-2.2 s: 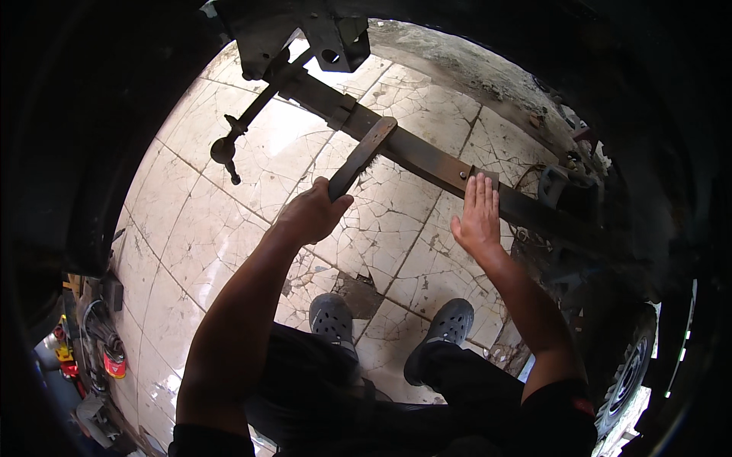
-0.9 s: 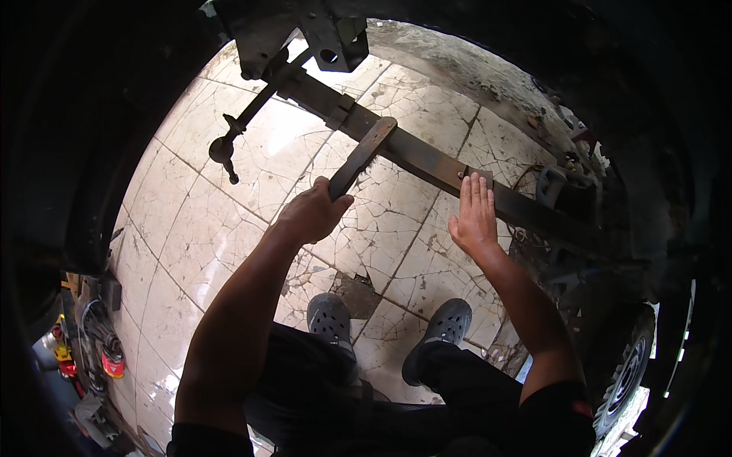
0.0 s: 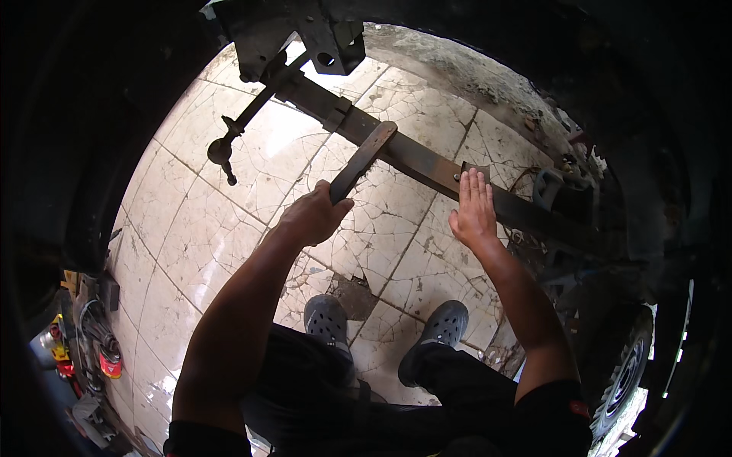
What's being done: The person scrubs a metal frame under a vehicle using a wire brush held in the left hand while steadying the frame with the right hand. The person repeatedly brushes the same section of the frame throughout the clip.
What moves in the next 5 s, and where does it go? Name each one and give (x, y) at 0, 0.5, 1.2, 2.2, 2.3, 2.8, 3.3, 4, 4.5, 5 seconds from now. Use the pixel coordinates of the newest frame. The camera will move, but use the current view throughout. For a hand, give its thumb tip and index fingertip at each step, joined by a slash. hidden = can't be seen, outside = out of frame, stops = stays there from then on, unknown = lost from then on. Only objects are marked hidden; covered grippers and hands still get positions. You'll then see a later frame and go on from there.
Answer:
small piece of sandpaper: (476, 171) (477, 171) (487, 170) (492, 173) (493, 175) (483, 174) (475, 187) (476, 186) (498, 183) (502, 178)
right hand: (457, 211)/(467, 172) (460, 214)/(471, 175) (466, 207)/(478, 168) (471, 211)/(483, 175) (468, 215)/(480, 179) (464, 205)/(474, 177) (461, 210)/(469, 186) (455, 212)/(466, 188) (482, 196)/(494, 177) (482, 190)/(496, 173)

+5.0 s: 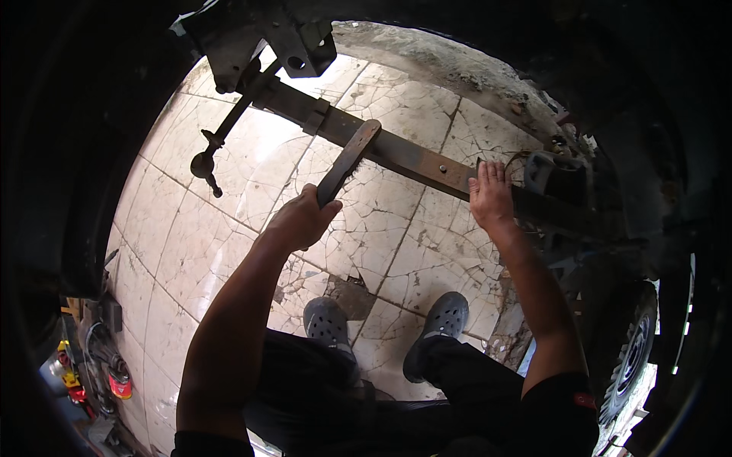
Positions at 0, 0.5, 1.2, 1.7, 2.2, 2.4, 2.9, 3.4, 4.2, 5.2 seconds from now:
small piece of sandpaper: (488, 166) (452, 161) (459, 154) hidden hidden hidden hidden hidden hidden hidden
right hand: (469, 179)/(482, 161) (440, 173)/(451, 155) (443, 158)/(453, 151) (446, 155)/(452, 159) (450, 161)/(454, 164) (495, 176)/(502, 184) (473, 169)/(475, 172) (459, 169)/(463, 165) (511, 181)/(515, 189) (494, 179)/(499, 184)

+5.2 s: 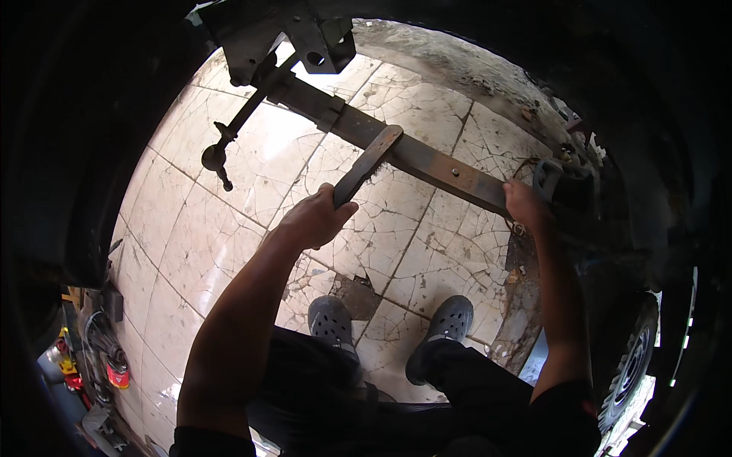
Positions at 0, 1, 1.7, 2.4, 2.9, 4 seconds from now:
wooden-handled wire brush: (367, 163) (370, 165) (377, 165) (376, 164) (371, 162) (350, 167)
small piece of sandpaper: hidden (476, 168) (482, 170) (504, 175) (478, 185) (518, 195)
right hand: (506, 185)/(511, 190) (469, 180)/(473, 165) (475, 185)/(483, 167) (492, 189)/(502, 171) (465, 205)/(474, 184) (500, 211)/(513, 191)

